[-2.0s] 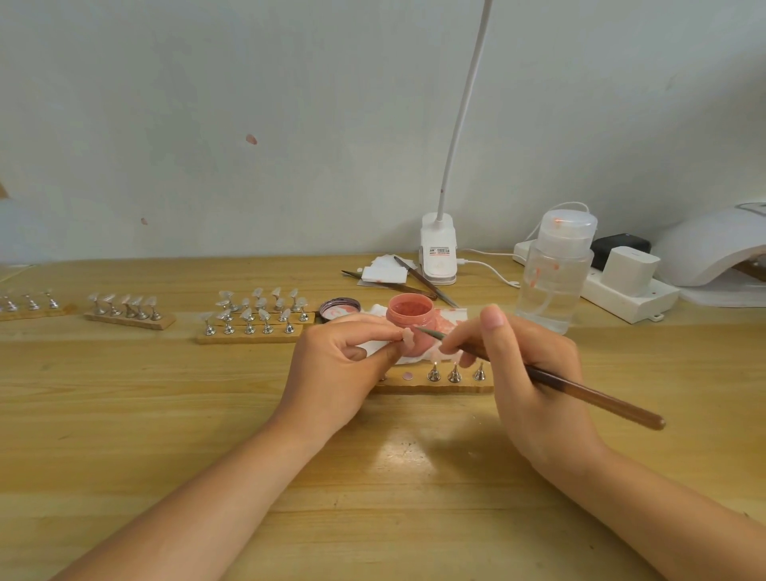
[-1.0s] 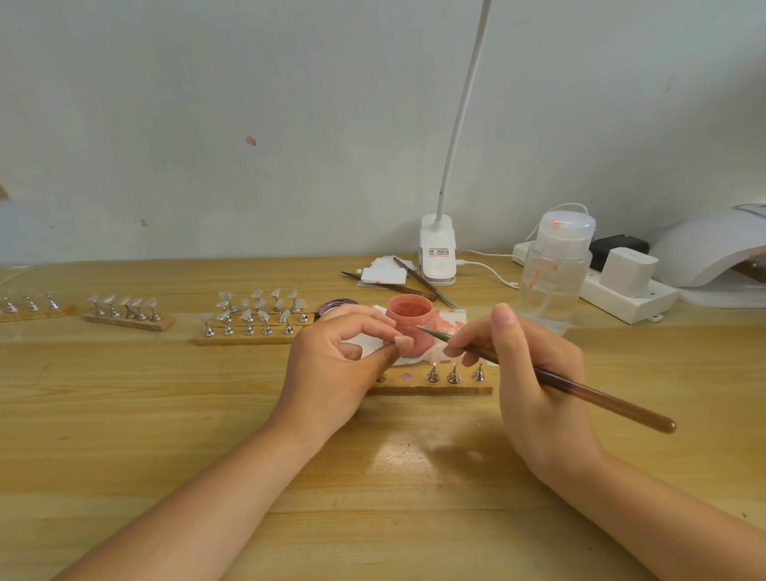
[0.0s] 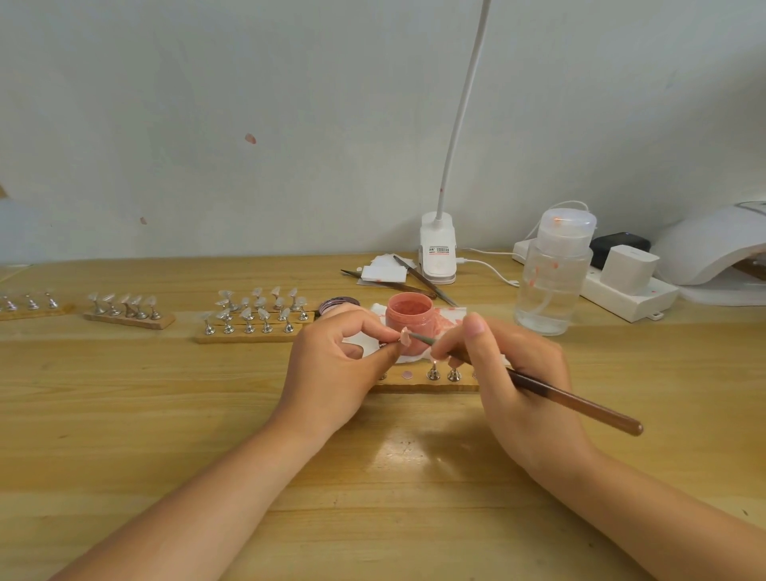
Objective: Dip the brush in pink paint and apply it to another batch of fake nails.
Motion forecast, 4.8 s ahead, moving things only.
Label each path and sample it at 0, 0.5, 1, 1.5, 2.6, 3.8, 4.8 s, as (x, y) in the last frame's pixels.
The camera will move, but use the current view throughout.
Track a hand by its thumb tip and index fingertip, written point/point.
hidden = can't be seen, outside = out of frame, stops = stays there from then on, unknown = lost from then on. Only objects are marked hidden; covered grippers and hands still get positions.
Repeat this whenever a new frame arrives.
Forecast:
brown-handled nail brush: (528, 383) (540, 378) (546, 381) (544, 380) (559, 359) (555, 361) (533, 279)
fake nail on metal stand: (405, 339) (405, 337) (407, 340) (407, 340) (411, 360) stops
fake nail on metal stand: hidden hidden hidden hidden (382, 362) (381, 361) (397, 337)
left hand: (409, 338)/(407, 342) (410, 342)/(420, 338) (416, 339)/(423, 332) (411, 340)/(422, 336) (426, 372)/(420, 359) (392, 376)/(392, 367) (402, 341)/(409, 332)
right hand: (476, 317)/(434, 362) (489, 306)/(440, 346) (485, 314)/(440, 368) (480, 316)/(439, 370) (505, 294)/(465, 344) (507, 298)/(460, 340) (461, 245)/(491, 278)

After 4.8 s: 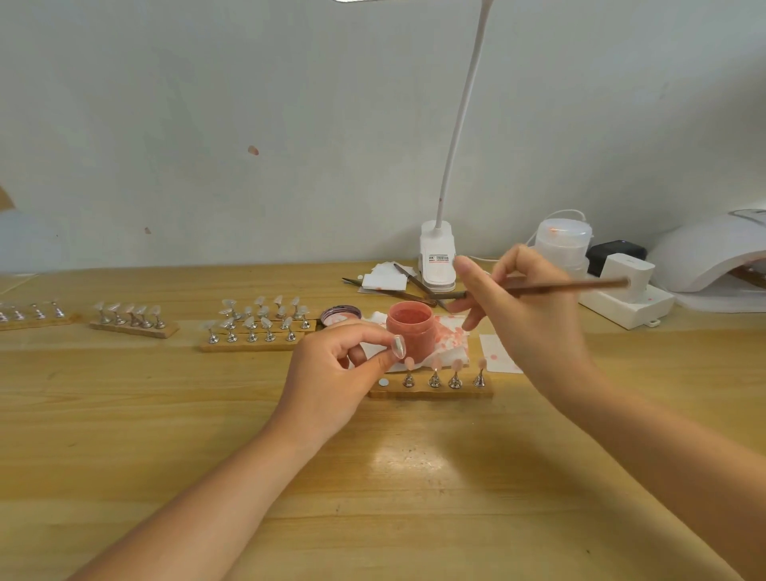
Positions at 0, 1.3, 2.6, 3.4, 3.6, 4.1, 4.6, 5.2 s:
brown-handled nail brush: (529, 290) (500, 247) (531, 400) (534, 398) (531, 395) (532, 396) (529, 400) (507, 397)
right hand: (459, 257)/(489, 288) (451, 227)/(478, 263) (469, 329)/(429, 372) (470, 327)/(427, 366) (469, 329)/(430, 371) (469, 330)/(427, 369) (464, 331)/(425, 369) (449, 336)/(419, 366)

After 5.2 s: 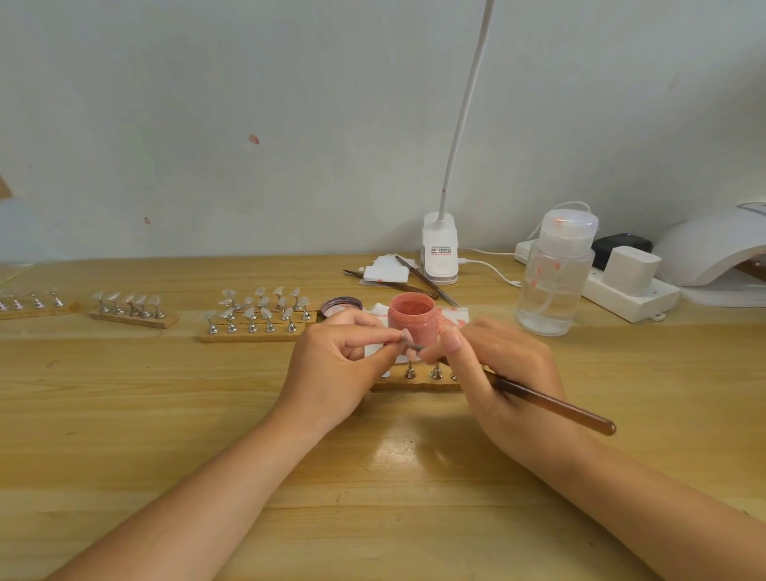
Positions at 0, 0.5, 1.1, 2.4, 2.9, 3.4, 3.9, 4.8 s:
brown-handled nail brush: (511, 387) (515, 384) (534, 381) (535, 383) (532, 385) (534, 381) (529, 380) (518, 381)
left hand: (402, 341)/(410, 325) (401, 340)/(410, 324) (408, 341)/(416, 333) (409, 346)/(408, 339) stops
right hand: (452, 325)/(421, 356) (458, 322)/(423, 353) (472, 314)/(431, 357) (477, 319)/(429, 364) (473, 319)/(428, 361) (477, 317)/(430, 363) (471, 320)/(428, 364) (461, 321)/(422, 355)

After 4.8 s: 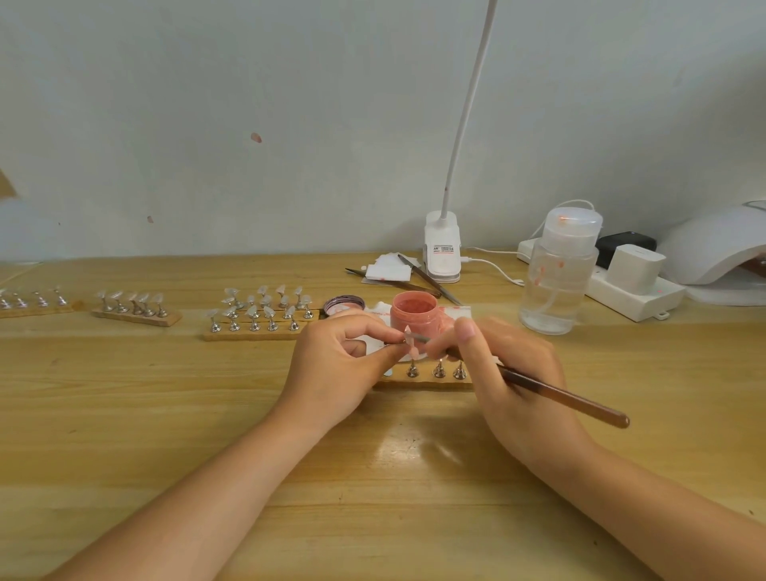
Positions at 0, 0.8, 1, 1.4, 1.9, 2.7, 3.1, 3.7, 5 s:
right hand: (464, 319)/(425, 354) (449, 324)/(423, 348) (467, 326)/(434, 374) (475, 317)/(433, 352) (484, 314)/(438, 352) (483, 312)/(438, 355) (470, 314)/(438, 365) (475, 313)/(431, 345) (485, 316)/(439, 364)

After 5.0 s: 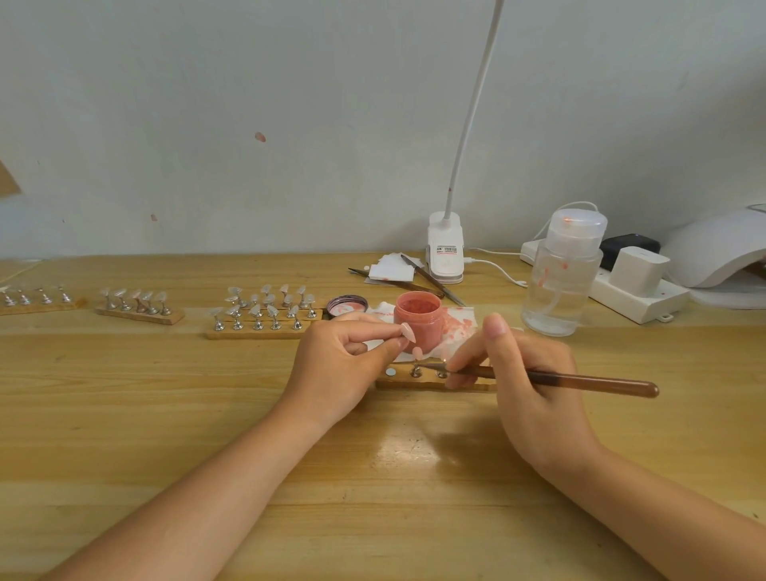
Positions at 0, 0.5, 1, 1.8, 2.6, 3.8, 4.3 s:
left hand: (406, 339)/(420, 332) (406, 339)/(419, 338) (421, 336)/(427, 331) (414, 341)/(426, 335) (416, 344)/(427, 341) (410, 341)/(423, 336) (422, 338)/(429, 337)
right hand: (490, 318)/(443, 364) (482, 318)/(442, 366) (483, 313)/(442, 363) (482, 305)/(444, 360) (472, 317)/(440, 366) stops

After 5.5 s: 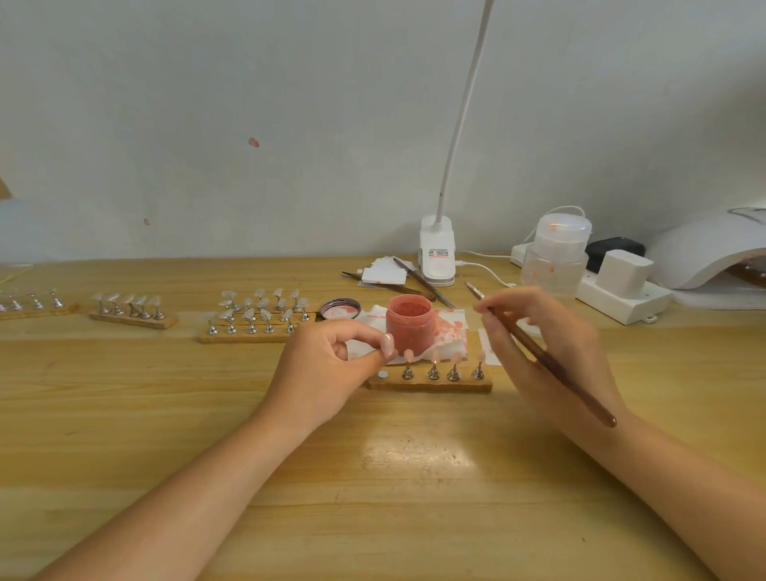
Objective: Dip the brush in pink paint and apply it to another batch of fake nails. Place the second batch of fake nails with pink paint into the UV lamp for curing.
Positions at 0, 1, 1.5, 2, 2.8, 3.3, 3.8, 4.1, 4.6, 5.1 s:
brown-handled nail brush: (542, 356) (511, 384) (503, 355) stops
fake nail on metal stand: (408, 365) (408, 365) (425, 343) (679, 330) (753, 287) (751, 283) (753, 281) (759, 286) (752, 284) (765, 280)
fake nail on metal stand: (388, 346) (383, 371) (400, 349) (647, 334) (744, 297) (737, 293) (744, 290) (757, 294) (747, 293) (765, 290)
wooden holder with fake nails: (431, 379) (431, 381) (456, 352) (727, 340) outside (765, 284) outside outside outside outside
wooden holder with fake nails: (747, 273) (747, 273) (747, 273) (747, 273) (747, 273) outside outside outside outside hidden
left hand: (396, 344)/(396, 350) (408, 391)/(393, 380) (421, 368)/(413, 350) (689, 358)/(664, 341) (758, 287)/(736, 281) (743, 289)/(726, 286) (745, 305)/(752, 295) (756, 306)/(760, 302) (756, 300)/(740, 288) (756, 300)/(751, 294)
right hand: (472, 314)/(469, 300) (484, 340)/(463, 329) (514, 312)/(499, 322) outside/(759, 329) outside outside outside outside outside outside

